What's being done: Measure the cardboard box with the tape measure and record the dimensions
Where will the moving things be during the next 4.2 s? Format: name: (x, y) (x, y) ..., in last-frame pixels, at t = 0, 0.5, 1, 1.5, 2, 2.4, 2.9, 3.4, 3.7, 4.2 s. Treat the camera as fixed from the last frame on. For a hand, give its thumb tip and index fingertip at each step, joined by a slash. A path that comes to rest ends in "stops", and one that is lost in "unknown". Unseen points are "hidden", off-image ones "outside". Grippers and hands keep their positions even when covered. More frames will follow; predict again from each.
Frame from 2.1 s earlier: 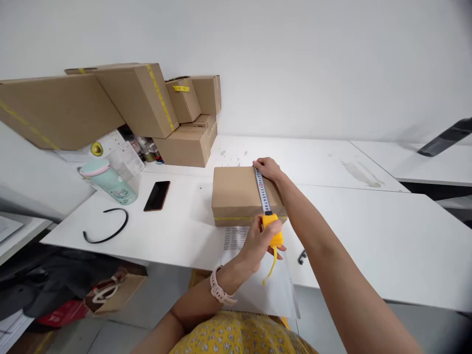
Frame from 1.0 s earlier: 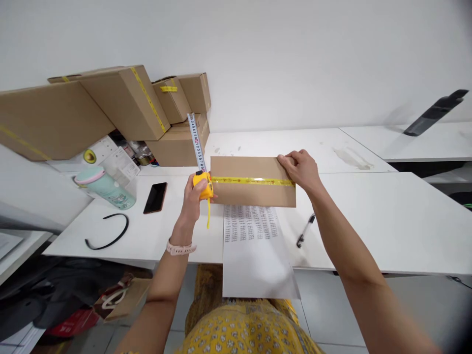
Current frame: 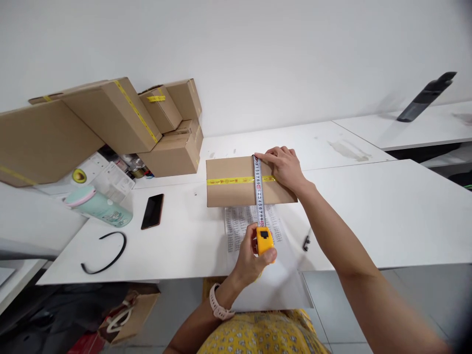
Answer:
cardboard box with yellow tape: (249, 181) (249, 181) (250, 199) (250, 185) stops
yellow tape measure: (265, 242) (261, 245) (253, 273) (263, 295) (255, 272) (235, 238) (236, 233) stops
black and clear pen: (308, 239) (308, 239) (308, 239) (308, 239) (308, 239) (310, 231) (357, 254) (302, 242) (304, 236) (304, 231)
left hand: (277, 249)/(264, 229) (273, 258)/(261, 232) (263, 292)/(253, 255) (274, 327)/(267, 273) (263, 293)/(251, 250) (237, 246)/(236, 228) (281, 287)/(280, 251) (276, 273)/(285, 247) (275, 273)/(286, 252) (275, 267)/(284, 250)
right hand: (272, 158)/(255, 155) (264, 160)/(258, 153) (265, 206)/(269, 190) (312, 208)/(297, 214) (274, 256)/(276, 267) (304, 222)/(314, 219) (335, 247)/(334, 236) (282, 232)/(285, 235) (282, 231)/(288, 233) (283, 232)/(290, 239)

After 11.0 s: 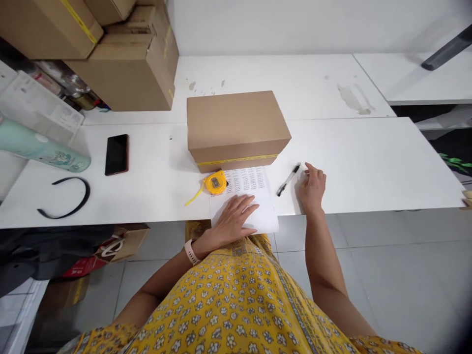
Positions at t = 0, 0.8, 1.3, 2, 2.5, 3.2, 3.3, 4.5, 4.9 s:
yellow tape measure: (215, 183) (215, 183) (215, 183) (215, 183) (215, 183) (237, 194) (239, 196) (156, 124) (162, 125)
left hand: (255, 228)/(257, 207) (209, 207)/(210, 198) (209, 208)/(211, 197) (213, 208)/(213, 197) (211, 207)/(208, 195) (230, 193)/(234, 191) (232, 194)/(237, 194) (151, 112)/(157, 121) (158, 110)/(164, 122)
right hand: (308, 179)/(302, 164) (304, 178)/(301, 170) (300, 184)/(300, 177) (303, 185)/(302, 179) (302, 187)/(301, 179) (279, 188)/(267, 190) (270, 188)/(254, 196) (269, 106)/(275, 117) (268, 106)/(273, 119)

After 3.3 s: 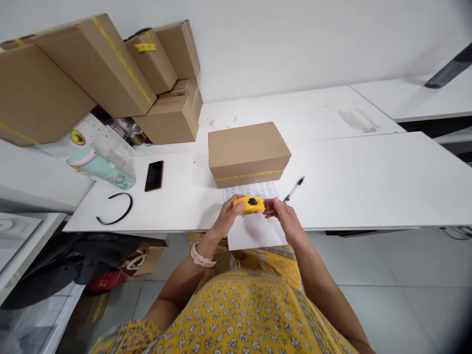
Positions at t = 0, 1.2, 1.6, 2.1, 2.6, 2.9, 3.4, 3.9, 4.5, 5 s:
yellow tape measure: (250, 205) (189, 151) (192, 152) (192, 152) (243, 214) (265, 185) (269, 187) (205, 189) (231, 191) (254, 214)
left hand: (243, 202)/(248, 203) (187, 144)/(190, 149) (192, 142)/(194, 149) (192, 142)/(196, 149) (248, 216)/(251, 204) (274, 176)/(267, 179) (276, 175)/(270, 179) (207, 184)/(205, 182) (239, 190)/(233, 179) (263, 217)/(258, 204)
right hand: (276, 197)/(263, 206) (272, 134)/(279, 141) (272, 134)/(277, 143) (270, 136)/(278, 143) (259, 118)/(264, 127) (245, 120)/(249, 128) (244, 126)/(249, 131) (289, 144)/(280, 144) (274, 123)/(265, 127) (266, 122)/(260, 117)

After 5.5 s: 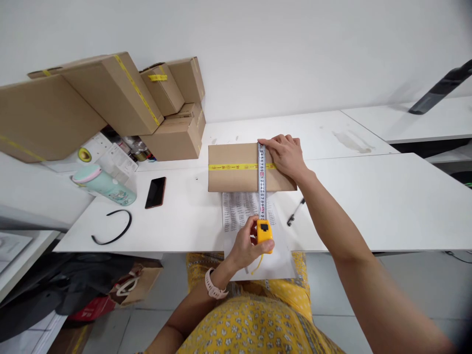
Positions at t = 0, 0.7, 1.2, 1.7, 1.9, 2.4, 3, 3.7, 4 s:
cardboard box with yellow tape: (251, 167) (248, 184) (254, 178) (254, 178) (254, 178) (254, 178) (254, 178) (257, 177) (261, 174)
yellow tape measure: (264, 235) (250, 265) (250, 267) (253, 286) (256, 277) (222, 225) (236, 168) (261, 170) (261, 170)
white sheet of paper with notes: (257, 236) (257, 236) (257, 236) (257, 236) (257, 236) (257, 236) (257, 236) (257, 236) (266, 236)
left hand: (274, 242)/(265, 224) (257, 283)/(249, 247) (256, 285)/(250, 249) (261, 312)/(258, 264) (265, 305)/(249, 244) (225, 234)/(222, 215) (242, 179)/(237, 162) (207, 185)/(218, 189) (219, 188)/(223, 193)
right hand: (270, 144)/(257, 141) (263, 171)/(267, 159) (268, 196)/(273, 184) (318, 211)/(308, 217) (270, 241)/(268, 245) (292, 207)/(301, 205) (300, 214)/(298, 206) (299, 193)/(285, 194) (294, 189)/(289, 191)

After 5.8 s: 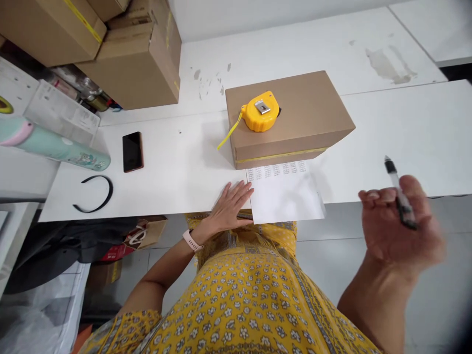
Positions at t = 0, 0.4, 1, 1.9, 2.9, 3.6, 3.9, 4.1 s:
black and clear pen: (400, 193) (378, 233) (278, 180) stops
left hand: (250, 216)/(253, 190) (242, 206)/(257, 191) stops
right hand: (409, 207)/(400, 179) outside/(385, 251) (260, 174)/(259, 174) (251, 179)/(260, 184) stops

